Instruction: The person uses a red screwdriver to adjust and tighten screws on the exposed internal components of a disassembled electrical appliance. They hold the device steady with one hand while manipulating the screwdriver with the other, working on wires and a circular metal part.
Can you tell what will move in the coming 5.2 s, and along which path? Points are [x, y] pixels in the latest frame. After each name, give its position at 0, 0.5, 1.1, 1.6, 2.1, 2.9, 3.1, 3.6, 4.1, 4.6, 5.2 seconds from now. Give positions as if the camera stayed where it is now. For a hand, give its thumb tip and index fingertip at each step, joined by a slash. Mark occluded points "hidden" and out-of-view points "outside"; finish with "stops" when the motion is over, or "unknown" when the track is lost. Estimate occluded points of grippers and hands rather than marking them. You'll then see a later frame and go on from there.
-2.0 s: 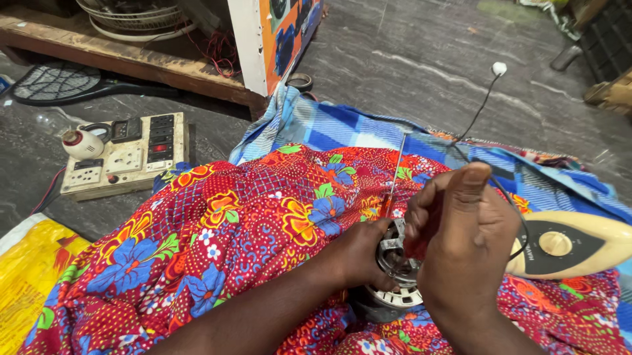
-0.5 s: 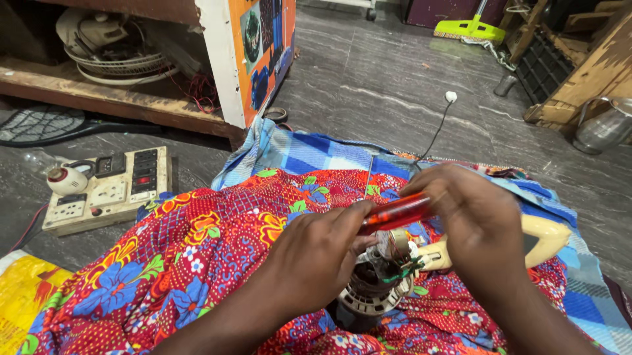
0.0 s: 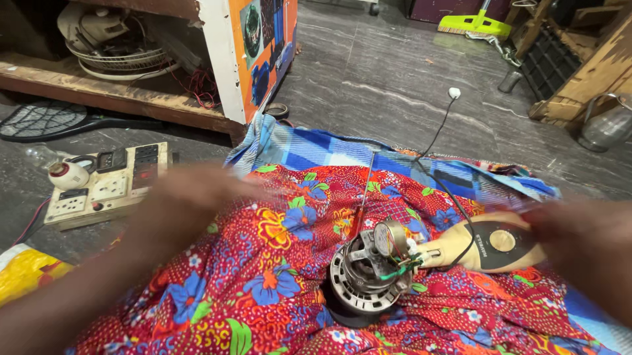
large red-handled screwdriver: [533, 213] [380, 232] [384, 234] [380, 250] [384, 260] [568, 109] [586, 104] [519, 140] [509, 127] [484, 141] [577, 136]
metal screwdriver shaft: hidden [329, 190] [273, 118] [325, 130] [346, 120] [458, 181] [479, 177] [431, 215] [423, 209] [430, 208] [439, 207]
left hand: [262, 187]/[295, 185] [309, 140]/[316, 151] [281, 122]/[299, 141] [331, 139]/[342, 164] [343, 147]/[352, 175] [420, 204]/[423, 207] [451, 204]/[454, 200] [420, 231]/[428, 219] [398, 232]/[419, 211] [402, 238]/[417, 204] [395, 268]/[392, 218]
right hand: [481, 253]/[478, 230] [358, 243]/[360, 228] [364, 251]/[362, 250] [371, 271]/[382, 284] [402, 268]/[390, 297] [579, 98]/[574, 92] [621, 63]/[588, 86] [482, 120]/[476, 158] [458, 126]/[460, 150] [437, 130]/[449, 160] [525, 131]/[524, 148]

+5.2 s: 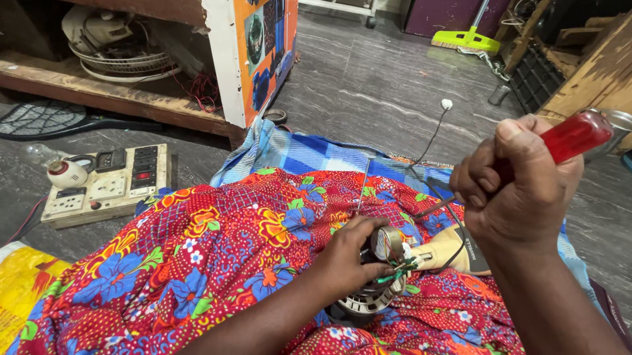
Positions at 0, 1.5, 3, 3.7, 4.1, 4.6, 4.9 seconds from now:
large red-handled screwdriver: [558, 143] [400, 189] [371, 208] [348, 217] [345, 230] [341, 246] [342, 220]
metal screwdriver shaft: [433, 208] [359, 240] [353, 241] [344, 239] stops
left hand: [389, 270]/[387, 222] [367, 305]/[349, 249] [368, 307]/[355, 253] [374, 312]/[359, 260] [373, 317]/[358, 260] [378, 318]/[363, 259] [375, 317]/[356, 267]
right hand: [512, 138]/[511, 153] [380, 190]/[380, 190] [379, 175]/[372, 196] [343, 153]/[349, 180] [345, 156]/[344, 186] [299, 163]/[316, 195] [322, 159]/[336, 183]

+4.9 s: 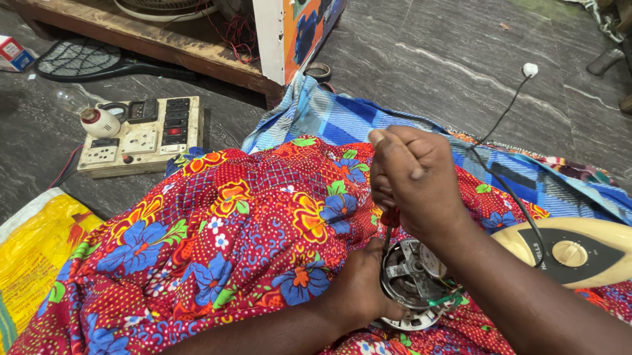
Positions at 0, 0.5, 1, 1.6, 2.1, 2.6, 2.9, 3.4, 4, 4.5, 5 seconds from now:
large red-handled screwdriver: [391, 216] [406, 214] [408, 210] [403, 219] [400, 213] [402, 215] [396, 220] [395, 193] [401, 207] [396, 214] [398, 216]
round metal fan motor with wires: [415, 283] [416, 282] [415, 283] [415, 283] [414, 281] [415, 284] [414, 281] [415, 281] [410, 271] stops
metal screwdriver shaft: [387, 240] [393, 238] [394, 237] [393, 240] [389, 238] [391, 240] [388, 241] [388, 242] [387, 241] [385, 253] [386, 247]
left hand: [408, 315]/[393, 255] [408, 315]/[405, 254] [406, 316]/[404, 258] [408, 315]/[415, 254] [404, 317]/[395, 256] [406, 319]/[407, 258] [407, 315]/[413, 257] [409, 313]/[407, 249] [398, 300]/[391, 242] [385, 266]/[393, 240] [377, 241]/[383, 241]
right hand: [376, 137]/[389, 169] [426, 123]/[428, 168] [432, 119]/[429, 164] [423, 132]/[412, 175] [407, 121]/[404, 169] [406, 125]/[412, 171] [399, 136]/[413, 184] [360, 205]/[408, 177] [434, 210]/[421, 206] [412, 218]/[387, 222] [411, 228]/[389, 232]

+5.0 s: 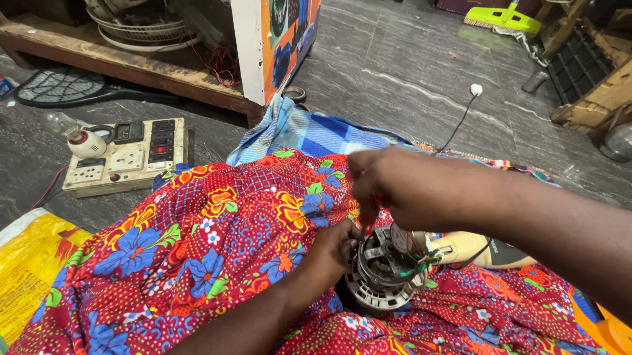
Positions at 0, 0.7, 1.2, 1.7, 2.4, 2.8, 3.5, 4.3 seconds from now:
large red-handled screwdriver: [369, 209] [375, 197] [373, 203] [374, 211] [381, 203] [374, 214] [382, 199] [384, 194]
right hand: [381, 218]/[363, 224] [384, 210]/[376, 178] [382, 216]/[355, 201] [380, 210]/[362, 220] [408, 208]/[387, 202] [389, 213]/[364, 223] [406, 196]/[392, 183] [394, 213]/[380, 174]

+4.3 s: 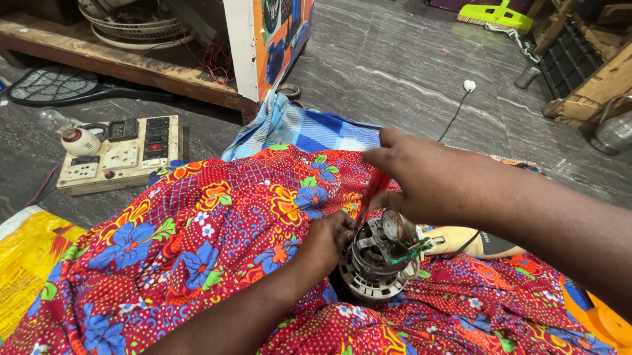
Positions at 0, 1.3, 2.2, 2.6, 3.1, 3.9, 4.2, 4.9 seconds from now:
large red-handled screwdriver: [376, 185] [472, 162] [486, 313] [473, 327] [470, 326] [457, 320] stops
metal screwdriver shaft: [360, 219] [399, 167] [447, 274] [419, 296] hidden hidden hidden hidden
right hand: [387, 206]/[373, 168] [494, 170]/[484, 146] [509, 324]/[499, 324] [470, 335]/[478, 329] [420, 290]/[443, 264] [377, 229]/[375, 215] [375, 229]/[375, 215] [379, 235]/[380, 223]

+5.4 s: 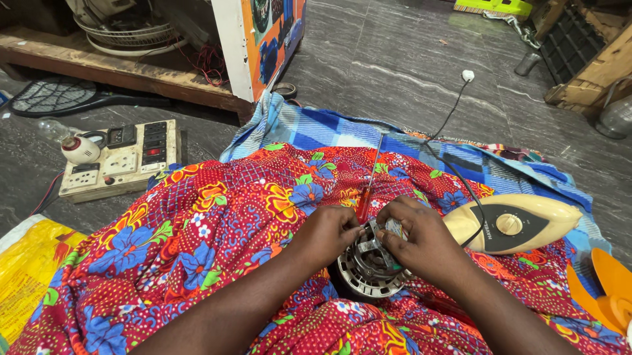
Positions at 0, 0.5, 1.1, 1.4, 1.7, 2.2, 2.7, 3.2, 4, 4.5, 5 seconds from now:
large red-handled screwdriver: [449, 310] [449, 310] hidden hidden hidden [461, 317] [547, 293] [398, 249] [407, 247] [386, 247] [379, 244]
round metal fan motor with wires: [375, 258] [374, 260] [372, 268] [371, 271] [373, 268] [390, 262] [391, 257] [385, 256] [386, 255] [387, 258] [382, 264]
left hand: [360, 234]/[353, 231] [361, 236]/[359, 229] [349, 196]/[353, 196] [331, 214]/[332, 217] [350, 202]/[353, 198] [376, 292]/[379, 223] [373, 287]/[372, 216] [374, 280]/[373, 213] [377, 281]/[374, 213] [380, 280]/[375, 210] [379, 284]/[388, 228]
right hand: [381, 237]/[382, 225] [381, 238]/[382, 226] [388, 275]/[392, 255] [388, 282]/[388, 260] [382, 271]/[383, 251] [466, 335]/[471, 309] [576, 297]/[563, 269] [441, 249]/[391, 228] [429, 246]/[420, 235] [401, 201]/[393, 223] [391, 192]/[390, 224]

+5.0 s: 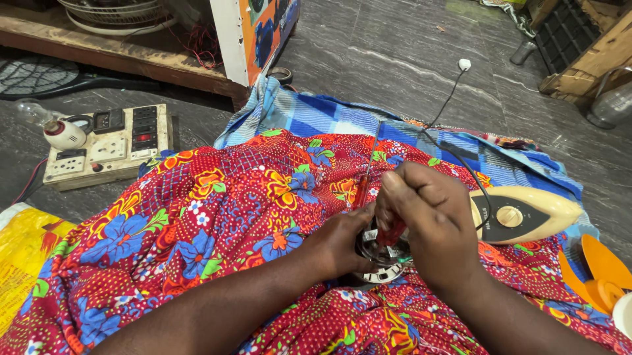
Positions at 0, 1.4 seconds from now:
large red-handled screwdriver: [390, 231] [400, 257]
left hand: [377, 271]/[387, 215] [373, 274]/[376, 203]
right hand: [395, 179]/[393, 211] [443, 209]/[422, 251]

